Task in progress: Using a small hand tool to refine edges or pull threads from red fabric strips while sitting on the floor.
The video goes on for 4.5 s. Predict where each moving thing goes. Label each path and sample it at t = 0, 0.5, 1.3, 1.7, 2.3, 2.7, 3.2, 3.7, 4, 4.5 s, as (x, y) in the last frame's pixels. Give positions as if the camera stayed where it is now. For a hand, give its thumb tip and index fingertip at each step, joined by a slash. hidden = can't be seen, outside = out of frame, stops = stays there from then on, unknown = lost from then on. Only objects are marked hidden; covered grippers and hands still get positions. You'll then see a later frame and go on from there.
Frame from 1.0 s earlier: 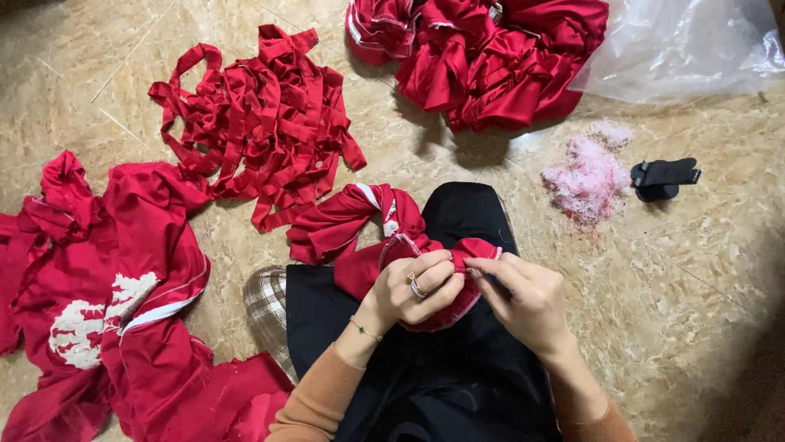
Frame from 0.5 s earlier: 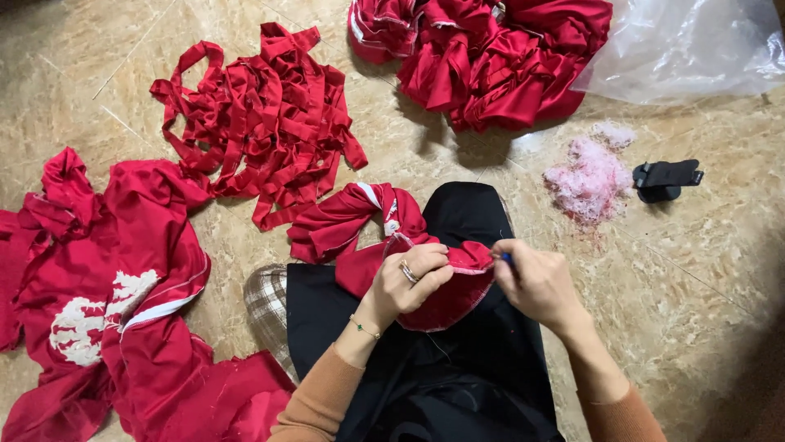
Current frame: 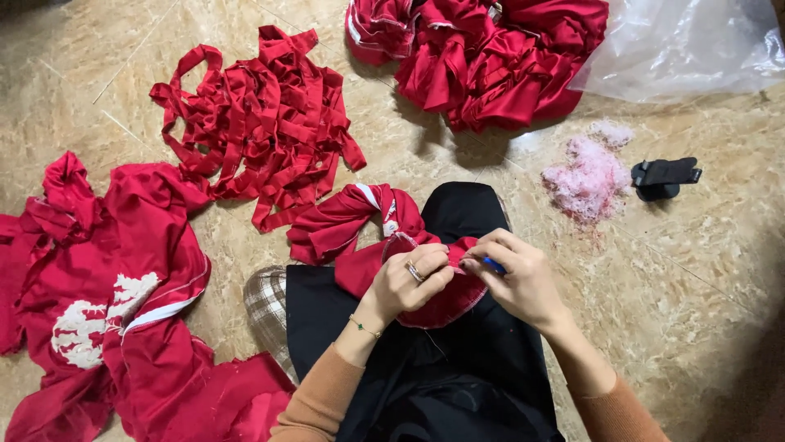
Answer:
blue seam ripper: (492, 264) (484, 264) (515, 258) (503, 265) (487, 274) (493, 274) (494, 273) (496, 272) (497, 271) (554, 233)
left hand: (448, 281)/(453, 271) (446, 259)/(448, 263) (450, 237)/(451, 245) (452, 238)/(452, 246) (443, 247)/(448, 245) (439, 235)/(441, 227) (442, 249)/(455, 249) (449, 253)/(457, 258) (450, 251)/(460, 254) (427, 241)/(438, 239)
right hand: (465, 260)/(464, 257) (464, 260)/(463, 268) (492, 239)/(481, 231) (481, 242)/(477, 243) (463, 259)/(459, 261) (455, 275)/(471, 245) (491, 254)/(474, 230) (464, 253)/(460, 253) (484, 260)/(482, 262) (539, 226)/(538, 226)

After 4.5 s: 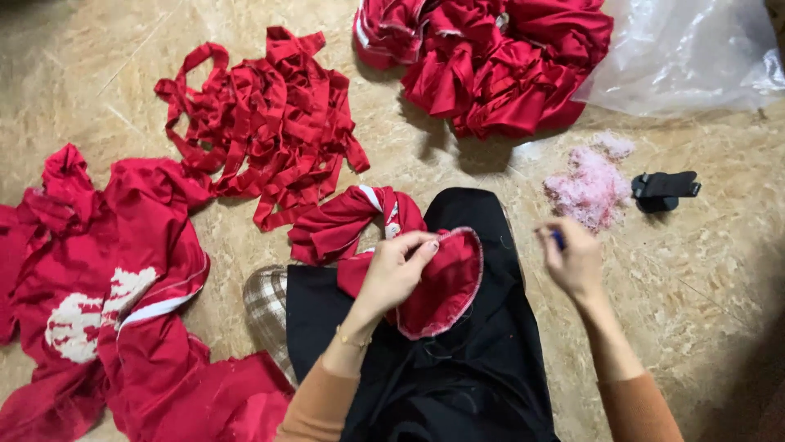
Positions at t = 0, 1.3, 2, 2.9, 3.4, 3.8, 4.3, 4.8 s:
blue seam ripper: (557, 238) (492, 298) (489, 291) (478, 277) (496, 273) (480, 281) stops
left hand: (433, 242)/(444, 240) (462, 275)/(450, 219) (463, 276)/(449, 220) (470, 278)/(449, 223) (467, 282)/(437, 226) (464, 277)/(430, 224) (468, 278)/(434, 227) (467, 279)/(438, 230)
right hand: (542, 231)/(541, 230) (482, 291)/(476, 272) (483, 288)/(479, 266) (483, 287)/(484, 275) (499, 276)/(498, 258) (478, 284)/(471, 264) (480, 280)/(475, 260) (481, 278)/(476, 258)

